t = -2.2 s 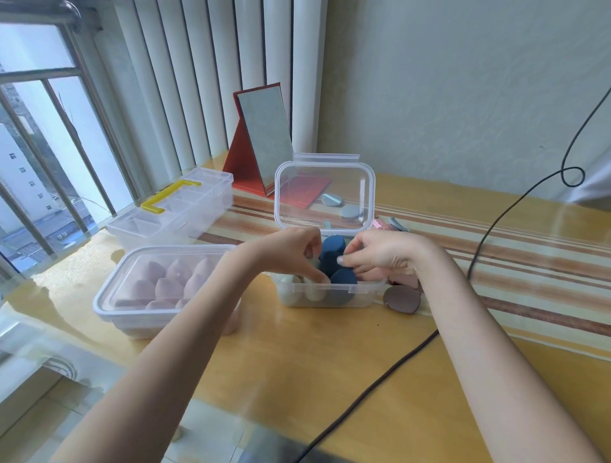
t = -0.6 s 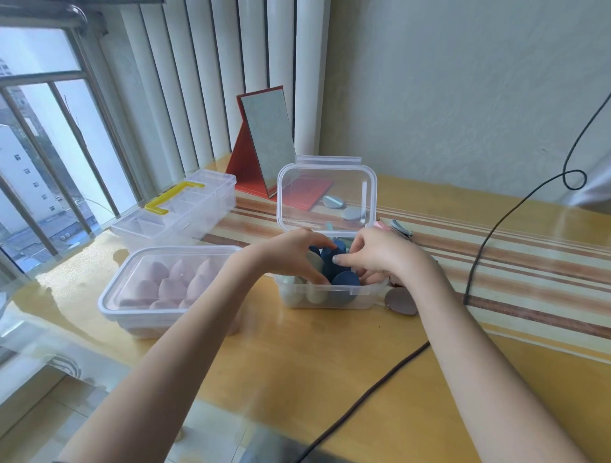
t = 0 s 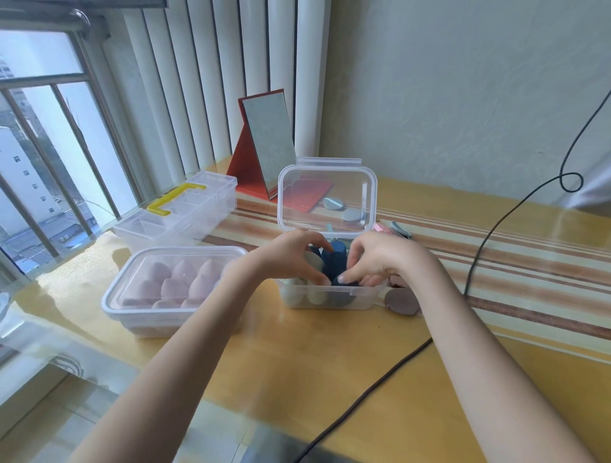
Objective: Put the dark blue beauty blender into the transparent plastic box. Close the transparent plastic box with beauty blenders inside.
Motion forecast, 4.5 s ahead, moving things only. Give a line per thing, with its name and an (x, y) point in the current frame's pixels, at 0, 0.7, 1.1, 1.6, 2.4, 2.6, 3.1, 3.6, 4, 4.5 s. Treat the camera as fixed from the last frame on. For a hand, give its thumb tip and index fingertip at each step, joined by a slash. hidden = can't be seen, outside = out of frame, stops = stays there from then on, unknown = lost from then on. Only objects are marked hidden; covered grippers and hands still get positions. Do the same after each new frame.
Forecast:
clear box of blue and green beauty blenders: (330, 283) (330, 283) (330, 283) (330, 283) (329, 272) (332, 269) (329, 269) (329, 269) (330, 268) (323, 216)
dark blue beauty blender: (335, 264) (332, 269) (337, 265) (337, 264) (337, 264) (337, 264) (340, 256) (338, 258) (338, 258) (331, 209)
left hand: (329, 281)/(332, 250) (310, 262)/(316, 259) (308, 245)/(305, 244) (308, 254)/(289, 239) (255, 225)/(270, 217) (253, 226)/(282, 220) (311, 261)/(310, 248) (324, 295)/(308, 256) (323, 293)/(307, 256) (326, 228)/(295, 192)
right hand: (336, 279)/(347, 271) (326, 270)/(335, 258) (338, 246)/(342, 251) (339, 238)/(337, 241) (384, 194)/(360, 199) (378, 209)/(369, 239) (363, 239)/(358, 231) (335, 297)/(342, 236) (335, 295)/(342, 236) (328, 244)/(340, 194)

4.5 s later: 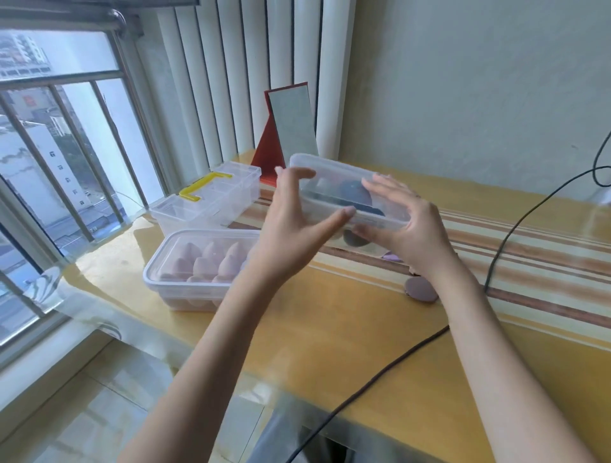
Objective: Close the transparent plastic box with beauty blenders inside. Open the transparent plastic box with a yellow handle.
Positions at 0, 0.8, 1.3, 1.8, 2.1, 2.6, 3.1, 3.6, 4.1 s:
clear box of blue and green beauty blenders: (347, 199) (235, 221) stops
clear divided box with yellow handle: (207, 199) (207, 199) (213, 182) (208, 100) (289, 119) (406, 233) (394, 255) (369, 256) (382, 253)
dark blue beauty blender: (354, 194) (253, 216) stops
left hand: (350, 210)/(321, 176) (184, 193)/(172, 208) (183, 179)/(184, 173) (157, 77)/(165, 67) (232, 77)/(247, 76) (402, 205)/(401, 195) (376, 274)/(382, 227) (314, 284)/(327, 268) (221, 264)/(149, 215)
right hand: (351, 226)/(363, 180) (248, 155)/(250, 157) (246, 170)/(243, 164) (264, 105)/(259, 70) (340, 113)/(353, 88) (458, 241)/(476, 218) (427, 271)/(439, 252) (400, 270)/(411, 251) (252, 299)/(243, 199)

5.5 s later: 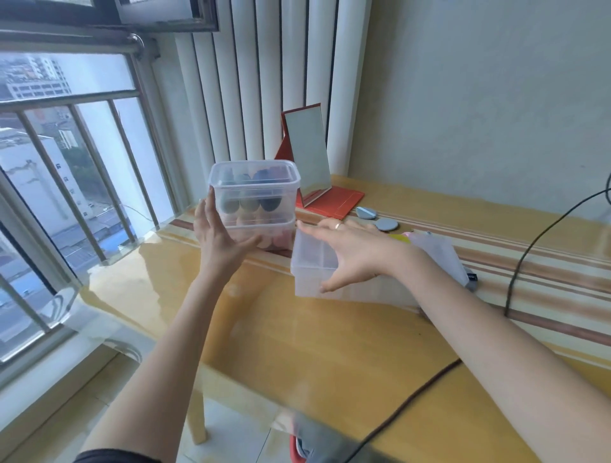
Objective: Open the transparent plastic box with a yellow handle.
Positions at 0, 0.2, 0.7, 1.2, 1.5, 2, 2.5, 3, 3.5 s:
clear divided box with yellow handle: (377, 269) (333, 272) (306, 266) (310, 263) (308, 269) (307, 270) (309, 279) (306, 273) (306, 273)
left hand: (263, 232)/(212, 187) (219, 224)/(231, 224) (278, 291)/(257, 240) (285, 275)/(267, 254) (280, 271)/(264, 257) (274, 263)/(243, 242) (257, 262)/(249, 236) (263, 270)/(271, 250) (256, 269)/(273, 257)
right hand: (319, 287)/(297, 219) (277, 293)/(250, 228) (301, 286)/(302, 238) (333, 260)/(334, 242) (340, 261)/(347, 242) (341, 247)/(346, 227) (325, 249)/(317, 247) (298, 273)/(302, 288) (305, 245)/(295, 256)

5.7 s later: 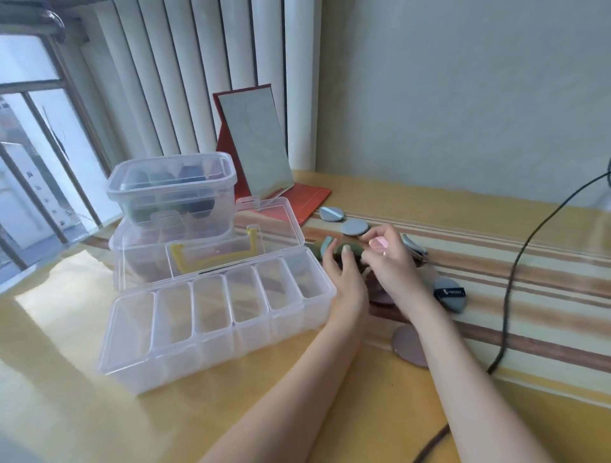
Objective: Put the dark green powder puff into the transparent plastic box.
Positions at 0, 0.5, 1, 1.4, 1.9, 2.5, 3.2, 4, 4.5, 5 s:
dark green puff with black strap: (349, 254) (348, 257) (347, 261) (347, 260) (348, 259) (378, 274) (135, 282) (60, 317) (52, 314) (67, 299)
olive green round puff: hidden hidden (373, 229) (388, 261) (355, 261) (375, 271) (131, 276) (63, 320) (82, 319) (117, 340)
dark green puff with teal strap: hidden hidden hidden (343, 274) (381, 233) (362, 259) (136, 252) (111, 344) stops
right hand: (361, 253)/(357, 241) (307, 246)/(307, 243) (378, 222)/(372, 218) (377, 236)/(366, 231) (374, 227)/(389, 227) (371, 229)/(354, 233) (125, 264)/(129, 238) (106, 327)/(99, 325) (94, 295)/(97, 297) (121, 312)/(106, 305)

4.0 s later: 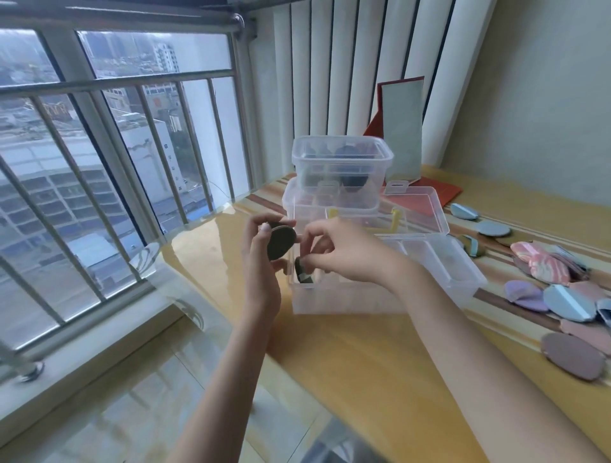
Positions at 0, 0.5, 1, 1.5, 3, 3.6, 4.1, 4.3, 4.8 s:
dark green puff with black strap: (278, 241) (274, 237) (278, 230) (294, 241) (311, 268) (318, 273) stops
olive green round puff: (283, 242) (297, 244) (307, 268) stops
left hand: (272, 224)/(283, 222) (276, 235)/(285, 221) (280, 226)/(278, 214) (298, 253)/(289, 209) (295, 251)/(304, 235) (299, 255)/(310, 241) (303, 252)/(311, 243) (300, 254)/(309, 243) (401, 227)/(399, 220)
right hand: (296, 258)/(298, 253) (299, 231)/(301, 232) (304, 250)/(299, 241) (302, 235)/(298, 235) (306, 254)/(297, 257) (312, 235)/(304, 241) (313, 246)/(292, 259) (320, 248)/(297, 261) (399, 224)/(378, 229)

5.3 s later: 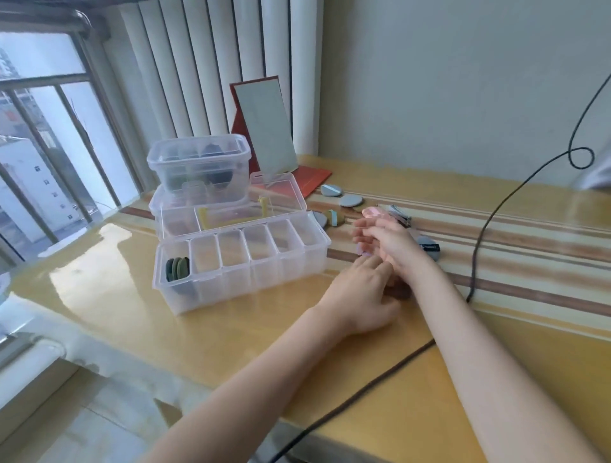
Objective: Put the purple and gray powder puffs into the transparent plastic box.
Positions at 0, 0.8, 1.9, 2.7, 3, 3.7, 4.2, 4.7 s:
light blue puff with blue strap: hidden hidden (358, 226) (355, 234) (357, 234) (376, 254) (377, 249) (377, 249)
gray puff with black label: (429, 247) hidden (381, 237) (359, 217) (366, 222) (333, 231) (337, 225) (354, 208)
purple-gray round puff: hidden hidden hidden hidden hidden hidden (399, 226) (386, 217)
left hand: (393, 298)/(384, 279) (359, 259)/(359, 251) (357, 233)/(347, 216) (348, 230)/(346, 217) (350, 237)/(354, 218) (362, 243)/(367, 240) (349, 238)/(355, 237) (360, 237)/(363, 217)
right hand: (367, 233)/(358, 224) (398, 238)/(400, 230) (382, 236)/(381, 214) (359, 229)/(364, 234) (385, 233)/(368, 233) (410, 238)/(399, 226) (402, 232)/(401, 222) (402, 216)/(396, 214)

